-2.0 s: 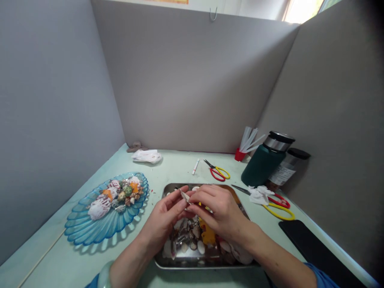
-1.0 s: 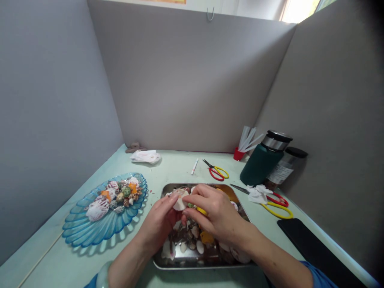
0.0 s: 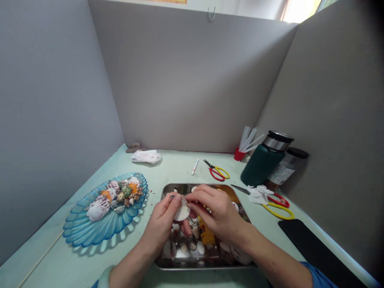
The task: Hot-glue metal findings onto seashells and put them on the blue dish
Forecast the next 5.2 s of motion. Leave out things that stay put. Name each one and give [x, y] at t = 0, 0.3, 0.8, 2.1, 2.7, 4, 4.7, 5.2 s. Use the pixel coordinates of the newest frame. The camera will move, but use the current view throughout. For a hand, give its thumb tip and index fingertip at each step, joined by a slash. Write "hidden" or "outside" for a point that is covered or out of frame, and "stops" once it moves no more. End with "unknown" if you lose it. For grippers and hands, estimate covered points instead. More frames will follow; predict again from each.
pink scallop shell with white inside: [182, 210] [181, 212] [186, 208] [190, 211] [182, 201] [185, 205] [186, 207] [179, 205]
left hand: [184, 195]/[190, 208] [182, 197]/[189, 212] [186, 198]/[194, 206] [184, 208]/[194, 201] [193, 207]/[180, 193] [189, 204]/[189, 201] [192, 209]/[195, 208] [183, 204]/[184, 205]
right hand: [192, 203]/[184, 202] [192, 204]/[184, 205] [194, 198]/[189, 200] [196, 195]/[194, 196] [191, 201]/[192, 207] [191, 205]/[196, 212] [198, 207]/[202, 212] [199, 208]/[200, 212]

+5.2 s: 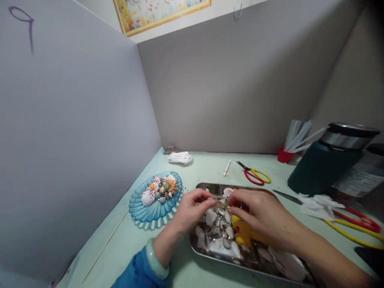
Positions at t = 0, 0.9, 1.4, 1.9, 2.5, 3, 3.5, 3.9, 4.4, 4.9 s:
pink scallop shell with white inside: [211, 201] [169, 190] [153, 186] [153, 192] [154, 189] hidden hidden hidden [149, 194] [149, 194]
large purple-striped scallop shell: [148, 197] [148, 197] hidden hidden hidden [148, 194] [145, 191] [147, 190] [163, 203] [184, 221]
right hand: [232, 207]/[233, 211] [246, 196]/[247, 203] [248, 193]/[251, 200] [248, 193]/[252, 199] [246, 191]/[250, 199] [247, 192]/[252, 200] [246, 192]/[251, 199] [245, 192]/[249, 200] [243, 193]/[246, 199] [240, 196]/[243, 198]

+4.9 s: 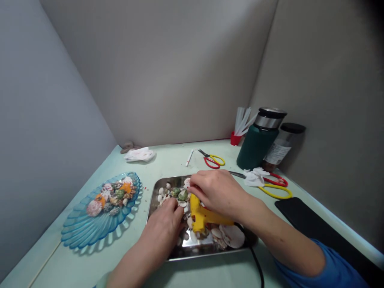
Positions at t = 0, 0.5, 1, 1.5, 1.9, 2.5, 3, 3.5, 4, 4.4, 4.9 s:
large purple-striped scallop shell: [140, 228] [170, 243] stops
yellow hot glue gun: [202, 215] [202, 215] [202, 215] [202, 215] [198, 214] [214, 186] [189, 186] [190, 186] [210, 187] [210, 179] [209, 178]
left hand: [180, 221]/[182, 219] [174, 220]/[179, 218] [173, 212]/[181, 207] [171, 214]/[177, 216] [168, 207]/[173, 207] [171, 205]/[174, 206] [173, 205]/[171, 204] [173, 205]/[173, 206] [171, 205]/[173, 203] [169, 205]/[173, 205] [172, 212]/[176, 216]
right hand: [191, 188]/[195, 188] [191, 187]/[197, 189] [192, 187]/[198, 189] [191, 189]/[197, 191] [205, 221]/[208, 214] [212, 205]/[207, 189] [178, 206]/[178, 195] [180, 205]/[180, 195] [204, 204]/[207, 200] [203, 195]/[202, 191] [202, 192]/[203, 190]

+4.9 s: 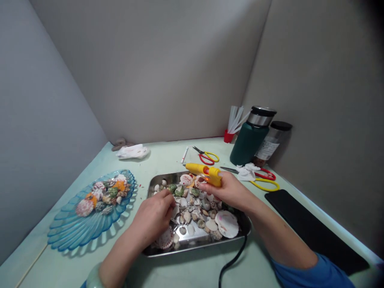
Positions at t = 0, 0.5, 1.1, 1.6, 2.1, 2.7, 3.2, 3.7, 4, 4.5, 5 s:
yellow hot glue gun: [205, 173] [204, 174] [199, 179] [198, 180] [196, 182] [199, 186] stops
white scallop shell: [175, 211] [181, 201] [186, 197] [185, 198] [184, 201] [168, 193] [169, 193] [169, 193] [169, 193] [170, 194] [166, 191]
left hand: [169, 207]/[173, 211] [172, 198]/[176, 199] [171, 195]/[169, 193] [171, 194]/[176, 191] [179, 198]/[180, 208] [167, 191]/[165, 200] [167, 191]/[166, 198] [167, 191]/[167, 199] [168, 191]/[168, 198] [169, 191]/[168, 202] [163, 190]/[163, 198]
right hand: [200, 186]/[200, 185] [196, 189]/[198, 184] [189, 194]/[188, 186] [188, 195]/[188, 186] [186, 197]/[186, 188] [191, 203]/[191, 200] stops

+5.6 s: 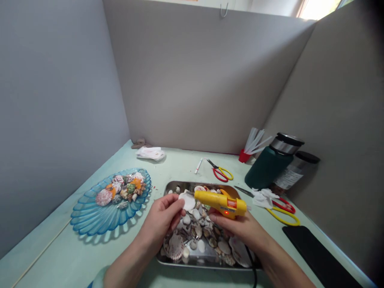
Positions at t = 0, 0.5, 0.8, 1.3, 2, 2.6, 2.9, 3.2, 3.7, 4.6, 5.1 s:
yellow hot glue gun: [222, 202] [226, 198] [226, 196] [227, 195] [225, 200] [231, 199] [232, 199] [231, 200] [221, 218] [215, 223] [215, 224]
white scallop shell: [187, 201] [193, 209] [194, 215] hidden hidden hidden hidden hidden [189, 218] stops
small metal clip finding: hidden hidden hidden [190, 210] [205, 218] [207, 216] [207, 216] [206, 215] [186, 198] [186, 194] [186, 193]
left hand: [186, 198]/[184, 209] [191, 206]/[192, 215] [192, 210]/[194, 206] [195, 214]/[195, 203] [209, 219]/[204, 218] [210, 219]/[205, 216] [209, 219]/[205, 217] [206, 216]/[204, 216] [188, 199]/[187, 200] [185, 198]/[184, 198] [185, 198]/[184, 198]
right hand: [210, 216]/[209, 214] [212, 207]/[213, 205] [213, 204]/[214, 205] [213, 204]/[214, 203] [211, 213]/[210, 206] [213, 212]/[213, 205] [214, 211]/[214, 206] [214, 211]/[213, 206] [215, 222]/[210, 214] [212, 225]/[208, 215] [211, 228]/[209, 218]

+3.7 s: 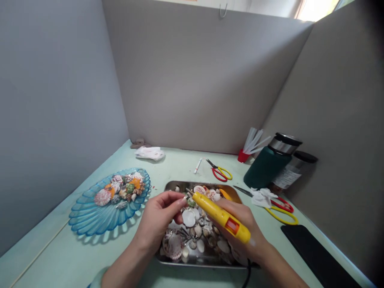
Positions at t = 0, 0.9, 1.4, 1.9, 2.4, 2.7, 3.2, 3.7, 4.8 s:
yellow hot glue gun: [220, 217] [215, 223] stops
right hand: [214, 221]/[210, 214] [212, 224]/[208, 214] [210, 228]/[208, 217] [212, 225]/[208, 217] [212, 227]/[209, 219] [212, 224]/[208, 218] [214, 223]/[210, 217] [214, 230]/[209, 219] [213, 231]/[209, 218]

